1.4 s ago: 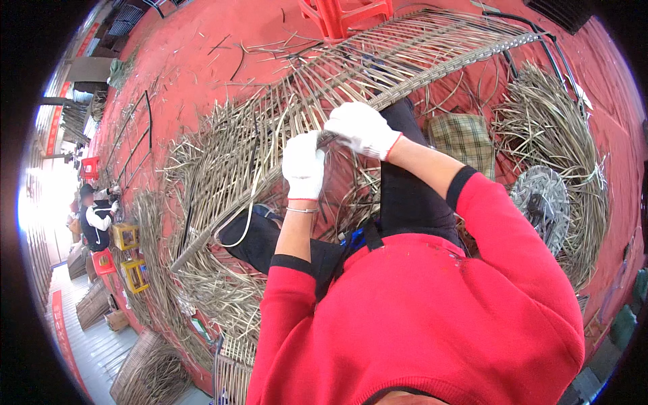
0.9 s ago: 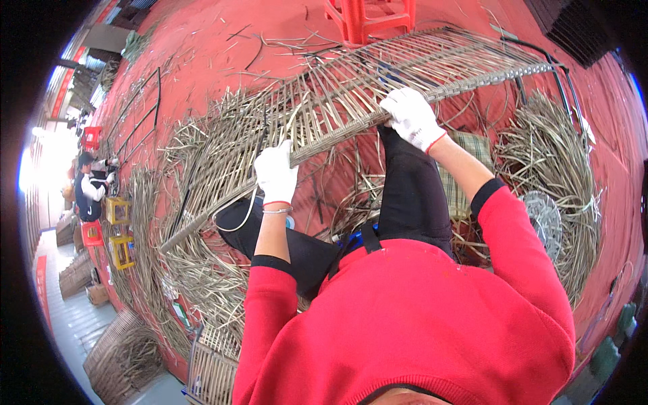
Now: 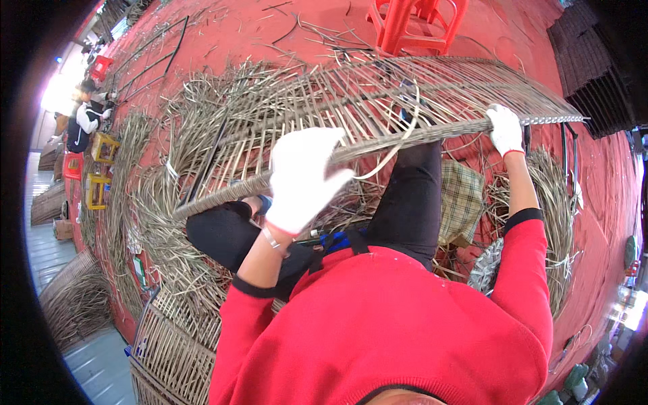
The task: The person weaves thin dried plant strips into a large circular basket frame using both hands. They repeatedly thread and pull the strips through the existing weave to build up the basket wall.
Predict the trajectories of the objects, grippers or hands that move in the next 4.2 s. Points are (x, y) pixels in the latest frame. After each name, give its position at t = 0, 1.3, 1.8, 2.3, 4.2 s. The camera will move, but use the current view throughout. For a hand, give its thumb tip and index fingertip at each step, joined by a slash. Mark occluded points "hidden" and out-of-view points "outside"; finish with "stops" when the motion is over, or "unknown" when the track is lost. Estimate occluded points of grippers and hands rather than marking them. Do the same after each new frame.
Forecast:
woven wicker basket frame: (354, 106) (351, 104) (340, 112) (322, 116) (308, 120)
thin dried plant strip: (403, 140) (376, 78) (392, 52) (353, 72) (240, 139)
left hand: (344, 172)/(339, 137) (360, 130)/(355, 128) (306, 157)/(299, 145) (329, 163)/(324, 154) (229, 24)/(225, 0)
right hand: (492, 121)/(487, 113) (389, 112)/(383, 113) (406, 94)/(404, 98) (403, 75)/(397, 89) (341, 62)/(329, 73)

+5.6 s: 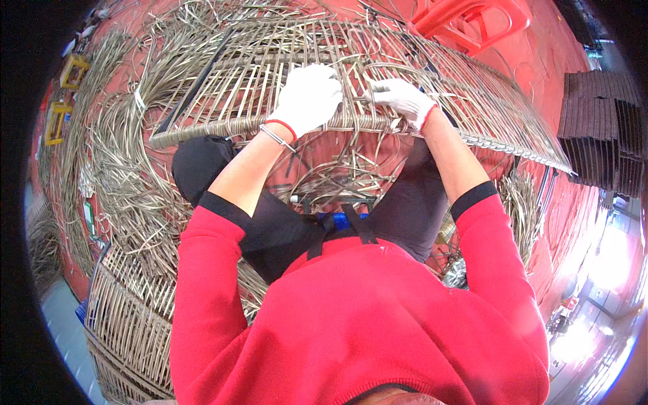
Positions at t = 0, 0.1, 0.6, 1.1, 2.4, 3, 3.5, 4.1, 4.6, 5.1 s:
woven wicker basket frame: (354, 76) (352, 74) (358, 76) (349, 80) (349, 80) (340, 67) (353, 75) (376, 73) (365, 85) (377, 80)
thin dried plant strip: (352, 63) (351, 61) (363, 63) (360, 53) (361, 53) (358, 54) (348, 55) (330, 71) (310, 131) (302, 130)
left hand: (336, 93)/(331, 92) (333, 99)/(326, 100) (357, 82)/(350, 68) (328, 49)/(325, 47) (321, 61)/(313, 57) (332, 99)/(329, 95) (329, 96)/(329, 96) (308, 75)/(316, 74) (291, 128)/(287, 143) (273, 136)/(285, 141)
right hand: (367, 100)/(362, 98) (371, 96)/(363, 96) (372, 78)/(361, 93) (376, 73)/(377, 88) (386, 95)/(383, 87) (344, 96)/(353, 98) (354, 108)/(339, 110) (372, 92)/(363, 84) (361, 136)/(368, 106) (364, 132)/(368, 116)

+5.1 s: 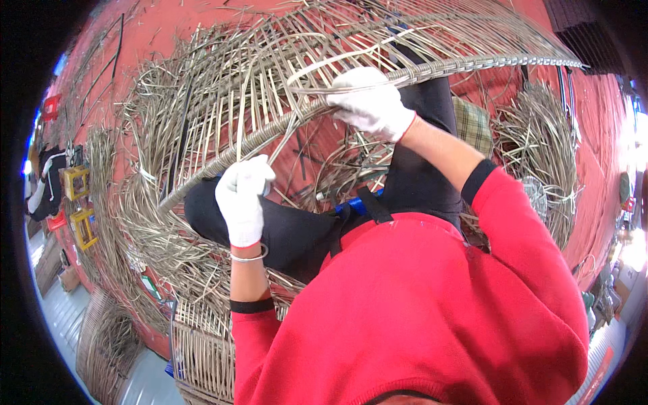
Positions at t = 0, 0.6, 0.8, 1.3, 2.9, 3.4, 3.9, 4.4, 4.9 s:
woven wicker basket frame: (319, 61) (318, 54) (307, 56) (323, 55) (337, 38) (337, 42) (339, 40) (337, 29) (346, 30)
thin dried plant strip: (283, 140) (247, 158) (198, 220) (240, 160) (302, 51) (307, 31) (310, 24) (316, 24) (325, 26)
left hand: (246, 166)/(261, 164) (211, 214)/(194, 234) (119, 329)/(121, 341) (173, 285)/(150, 269) (346, 69)/(336, 67) (344, 65)/(339, 66) (340, 72)/(348, 64) (340, 73)/(340, 59) (342, 67)/(336, 62)
right hand: (335, 116)/(330, 99) (334, 109)/(334, 100) (334, 109)/(332, 98) (375, 110)/(372, 91) (352, 59)/(364, 62) (353, 52)/(358, 61) (339, 58)/(349, 62) (323, 56)/(337, 62) (336, 63)/(338, 64)

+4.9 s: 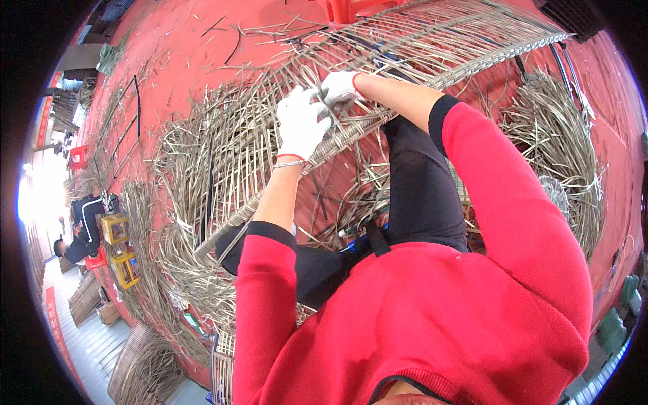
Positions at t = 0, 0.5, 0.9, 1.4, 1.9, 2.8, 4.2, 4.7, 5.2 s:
woven wicker basket frame: (324, 81) (320, 88) (321, 90) (322, 94) (319, 106) (308, 112) stops
thin dried plant strip: (309, 79) (321, 98) (328, 107) (318, 118) (319, 117) (321, 114) (324, 130) stops
left hand: (327, 118)/(322, 114) (331, 121)/(323, 111) (333, 121)/(323, 108) (281, 146)/(283, 149) (287, 144)/(286, 152) (296, 141)/(290, 152) (288, 138)/(290, 152) stops
right hand: (325, 113)/(328, 112) (333, 113)/(341, 114) (334, 117)/(338, 119) (390, 106)/(384, 93) (365, 135)/(360, 117) (393, 124)/(400, 99) (352, 138)/(348, 123) (354, 132)/(353, 123) (366, 138)/(344, 118)

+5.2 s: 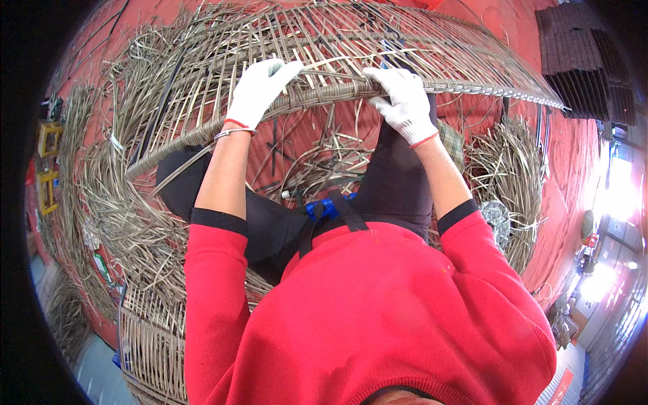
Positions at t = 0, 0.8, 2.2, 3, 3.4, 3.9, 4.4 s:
woven wicker basket frame: (329, 53) (356, 52) (323, 40) (322, 47) (325, 45) (319, 46) (310, 45)
thin dried plant strip: (332, 73) (320, 71) (314, 52) (326, 69) (324, 65) (295, 55) (296, 72)
left hand: (299, 65)/(288, 79) (281, 59)/(284, 68) (312, 82)/(310, 78) (315, 80)/(317, 61) (317, 75)/(311, 70) (286, 50)/(277, 46) (290, 78)/(287, 74)
right hand: (373, 101)/(365, 72) (379, 116)/(390, 102) (329, 68)/(334, 71) (333, 81)/(331, 82) (334, 79)/(333, 81) (302, 62)/(308, 71) (307, 75)/(311, 77)

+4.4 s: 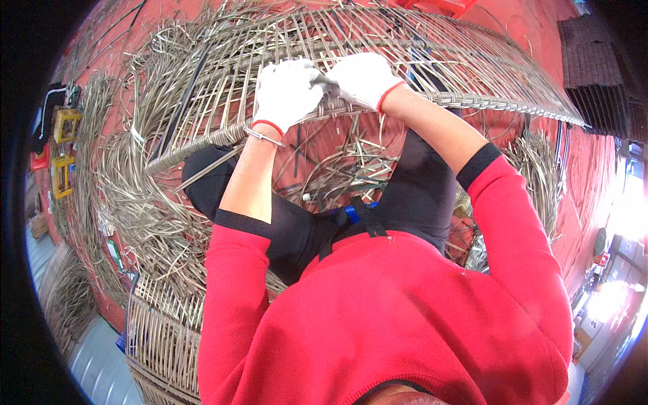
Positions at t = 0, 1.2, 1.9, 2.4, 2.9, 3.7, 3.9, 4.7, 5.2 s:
woven wicker basket frame: (339, 53) (355, 53) (344, 62) (349, 61) (349, 52) (344, 50) (341, 50) (350, 56) (373, 54)
thin dried plant strip: (324, 79) (324, 86) (344, 85) (336, 89) (324, 92) (325, 113) (318, 108) (317, 113) (303, 106)
left hand: (318, 85)/(315, 80) (316, 87)/(311, 82) (321, 84)/(318, 76) (322, 86)/(317, 81) (299, 126)/(279, 121) (293, 126)/(302, 141) (281, 112)/(284, 124) (279, 129)/(286, 146) (223, 104)/(238, 110)
right hand: (336, 83)/(339, 85) (328, 94)/(326, 90) (323, 136)/(327, 114) (319, 130)/(319, 113) (355, 112)/(351, 73) (365, 115)/(361, 88) (367, 114)/(364, 89) (373, 114)/(374, 100) (421, 110)/(431, 93)

